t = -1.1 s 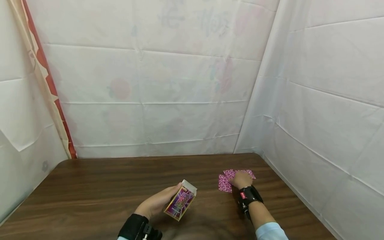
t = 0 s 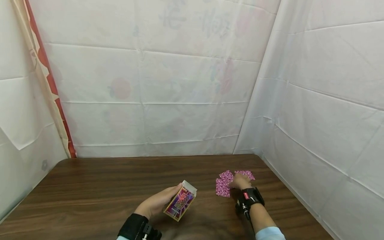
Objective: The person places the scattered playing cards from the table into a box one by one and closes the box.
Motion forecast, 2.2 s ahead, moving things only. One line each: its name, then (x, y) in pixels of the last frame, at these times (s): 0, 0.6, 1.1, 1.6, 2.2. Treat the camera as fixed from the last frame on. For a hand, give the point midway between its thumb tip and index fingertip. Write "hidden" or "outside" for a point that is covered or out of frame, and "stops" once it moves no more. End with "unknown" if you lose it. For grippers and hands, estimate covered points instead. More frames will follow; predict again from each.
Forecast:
pink patterned playing card: (227, 177) (230, 177) (224, 174) (219, 173) hidden
right hand: (228, 185) (232, 181) (228, 174) (221, 171) unknown

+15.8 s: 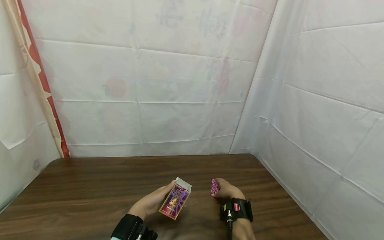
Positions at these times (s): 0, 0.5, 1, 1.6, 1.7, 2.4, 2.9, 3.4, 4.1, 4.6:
pink patterned playing card: (215, 187) (215, 190) (215, 191) (216, 196) (216, 198) (216, 199) (215, 196) (210, 187) (195, 176) (192, 181)
right hand: (209, 190) (211, 192) (212, 193) (216, 194) (216, 193) (216, 197) (220, 188) (214, 180) (200, 171) (194, 172)

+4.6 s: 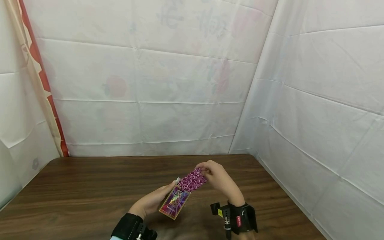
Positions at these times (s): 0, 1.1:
right hand: (193, 172) (183, 179)

